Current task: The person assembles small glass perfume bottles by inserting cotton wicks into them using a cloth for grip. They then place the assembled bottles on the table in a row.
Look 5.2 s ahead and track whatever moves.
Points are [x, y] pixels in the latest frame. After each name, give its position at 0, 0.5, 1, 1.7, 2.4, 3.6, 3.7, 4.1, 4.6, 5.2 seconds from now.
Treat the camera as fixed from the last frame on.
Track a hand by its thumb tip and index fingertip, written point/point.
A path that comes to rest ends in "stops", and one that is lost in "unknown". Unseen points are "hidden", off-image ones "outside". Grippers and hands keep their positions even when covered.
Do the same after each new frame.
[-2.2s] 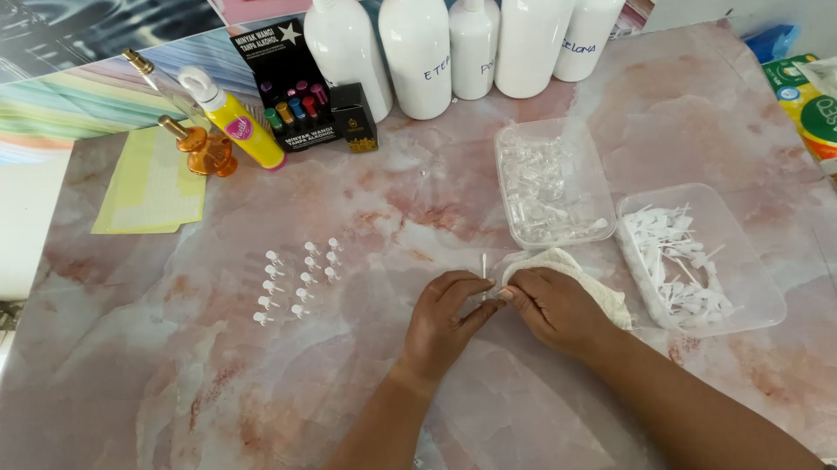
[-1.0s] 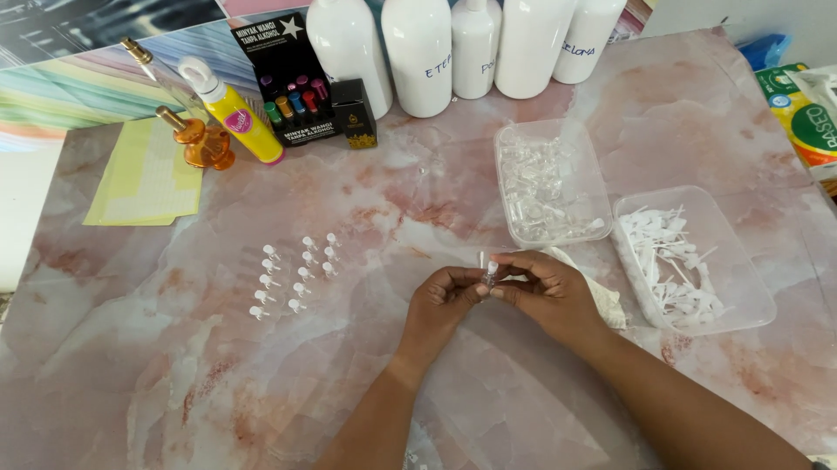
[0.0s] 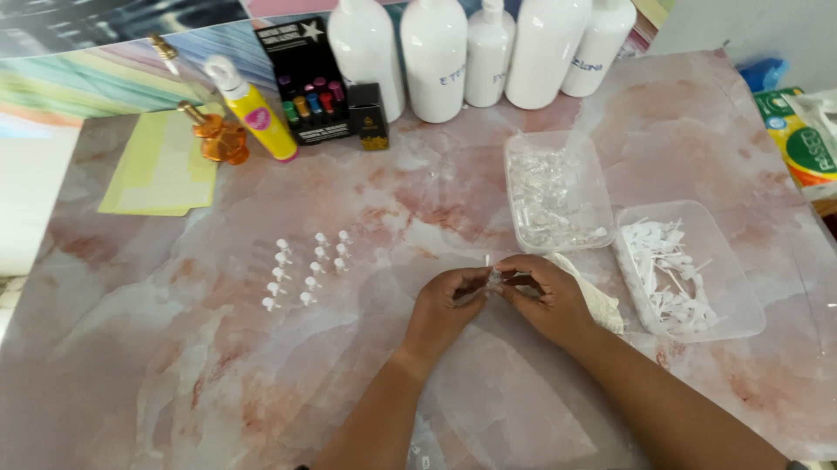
small glass vial with white cap: [494, 281] [420, 279] [343, 284] stops
small clear uncapped glass vial: hidden hidden hidden hidden hidden hidden hidden [548, 187] [510, 255] [460, 272]
white cotton swab: [487, 262] [487, 262] [487, 262] [487, 262] hidden hidden hidden hidden hidden [484, 285]
left hand: [490, 292]/[490, 272] [424, 292]/[401, 257] [370, 318]/[338, 296] [378, 318]/[342, 291] [485, 282]/[478, 250] [561, 166]/[539, 150] [564, 153]/[538, 152] [570, 171]/[556, 157] [525, 258]/[507, 237] [461, 277]/[460, 260]
right hand: [497, 289]/[499, 263] [431, 278]/[426, 260] [349, 288]/[343, 268] [352, 288]/[345, 269] [469, 274]/[461, 246] [567, 194]/[561, 173] [550, 201]/[548, 182] [556, 198]/[550, 182] [519, 251]/[506, 240] [499, 288]/[487, 283]

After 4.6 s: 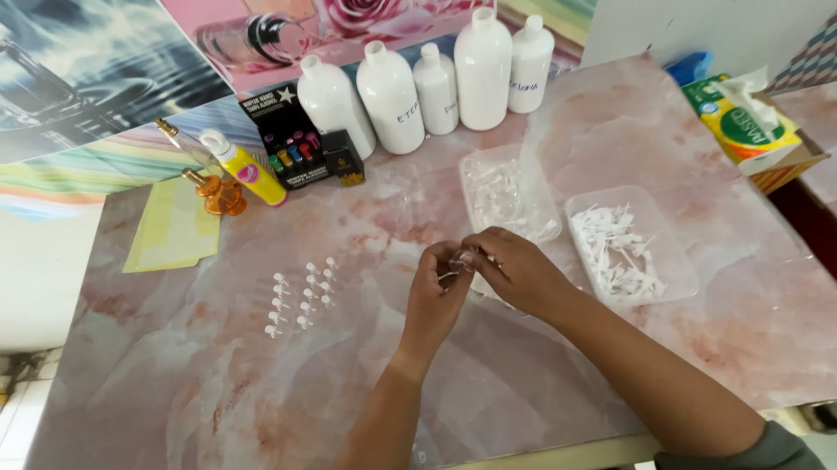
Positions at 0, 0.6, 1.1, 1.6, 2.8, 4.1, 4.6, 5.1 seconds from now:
small clear uncapped glass vial: [462, 260] [429, 281] [441, 289] [449, 286] [451, 294] [447, 293] [452, 290] [449, 286]
left hand: [472, 260]/[459, 244] [430, 286]/[429, 271] [444, 292]/[445, 275] [452, 293]/[452, 276] [458, 303]/[450, 286] [457, 303]/[438, 274] [453, 297]/[439, 268] [457, 296]/[439, 274]
right hand: [467, 255]/[458, 247] [470, 292]/[460, 290] [478, 282]/[471, 279] [477, 281]/[462, 275] [475, 297]/[478, 284] [470, 285]/[474, 283] [477, 290]/[478, 292] [471, 269]/[473, 279]

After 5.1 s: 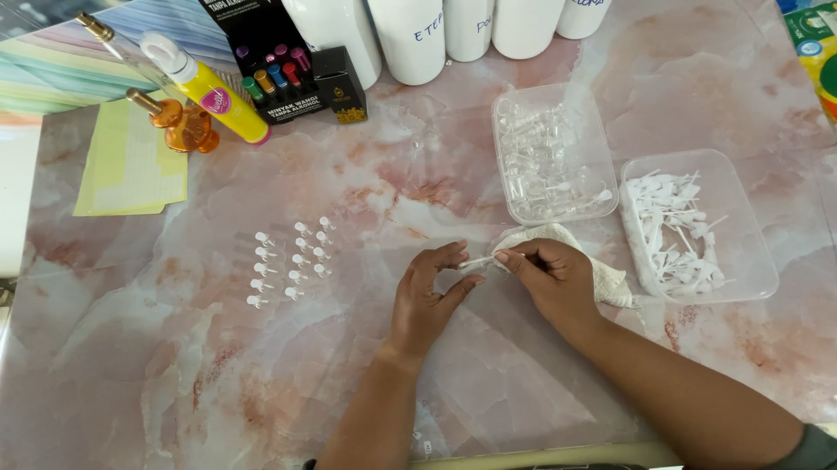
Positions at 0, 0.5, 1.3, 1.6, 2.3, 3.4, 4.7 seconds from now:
right hand: [501, 247]/[501, 258] [504, 253]/[499, 259] [504, 248]/[502, 258] [509, 257]/[501, 257] [509, 266]/[502, 266] [503, 264]/[497, 259] [502, 269]/[497, 258]

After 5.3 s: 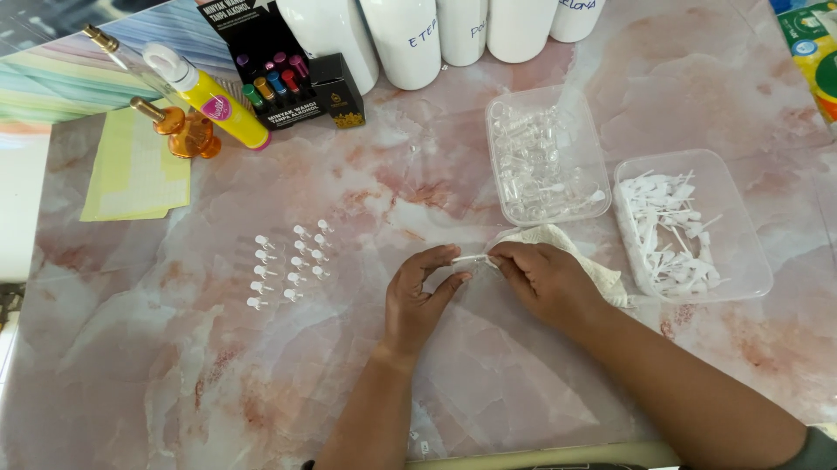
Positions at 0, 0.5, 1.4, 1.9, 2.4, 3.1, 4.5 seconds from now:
small clear uncapped glass vial: [463, 261] [463, 267] [462, 267] [460, 264] [466, 270] [462, 267] [469, 280]
white cotton swab: [475, 258] [477, 266] [492, 254] [489, 252] [485, 262] [482, 260] [481, 279]
left hand: [466, 274]/[447, 248] [468, 276]/[451, 247] [468, 273]/[458, 251] [465, 272]/[455, 251] [472, 276]/[470, 253] [466, 269]/[472, 248] [453, 266]/[470, 280]
right hand: [500, 257]/[493, 252] [504, 258]/[489, 254] [513, 228]/[506, 245] [512, 227]/[508, 244] [506, 236]/[501, 251] [502, 238]/[496, 252] [497, 266]/[491, 267]

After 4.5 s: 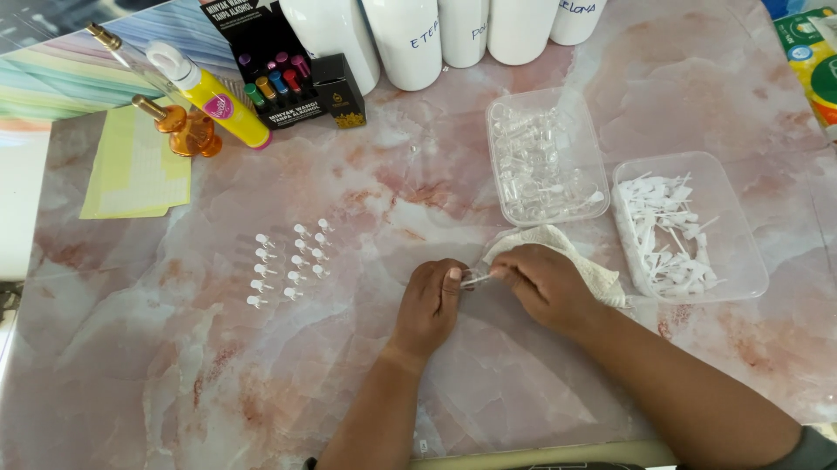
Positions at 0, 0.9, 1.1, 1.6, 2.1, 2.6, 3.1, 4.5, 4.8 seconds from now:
small clear uncapped glass vial: [469, 279] [476, 272] [481, 267] [467, 270] [459, 271] stops
white cotton swab: [481, 278] [488, 265] [490, 261] [485, 267] [481, 267] [477, 269] [479, 273] [504, 248] [494, 259]
left hand: [454, 265]/[471, 279] [477, 274]/[470, 265] [481, 278]/[470, 266] [476, 280]/[457, 251] [458, 274]/[464, 247] [467, 277]/[454, 241] [471, 279]/[466, 247] [463, 277]/[448, 243] [467, 281]/[454, 246]
right hand: [498, 265]/[491, 267] [504, 239]/[499, 257] [504, 236]/[495, 248] [497, 262]/[499, 255] [497, 249]/[495, 255] [491, 270]/[483, 259] [495, 253]/[491, 264] [524, 233]/[513, 244] [512, 248]/[505, 255]

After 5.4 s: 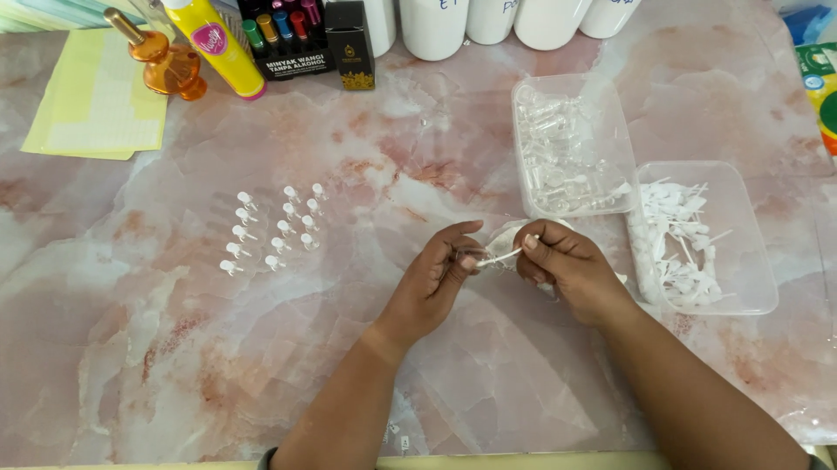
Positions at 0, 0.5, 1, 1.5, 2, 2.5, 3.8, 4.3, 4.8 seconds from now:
small clear uncapped glass vial: [469, 258] [473, 255] [477, 258] [490, 264] [463, 244] [469, 249] [475, 261] stops
white cotton swab: [502, 257] [502, 245] [503, 262] [506, 261] [526, 227] [504, 245] [493, 260] [495, 257] [491, 253]
left hand: [470, 258]/[478, 225] [485, 265]/[476, 233] [482, 265]/[484, 243] [484, 266]/[493, 251] [471, 252]/[466, 230] [476, 255]/[476, 234] [482, 267]/[481, 236] [490, 275]/[482, 236] [483, 264]/[475, 235]
right hand: [526, 238]/[515, 251] [526, 231]/[512, 240] [517, 280]/[509, 271] [531, 240]/[519, 255] [568, 213]/[548, 217] [542, 231]/[526, 236] [519, 249]/[516, 263] [517, 254]/[517, 243] [517, 236]/[508, 252]

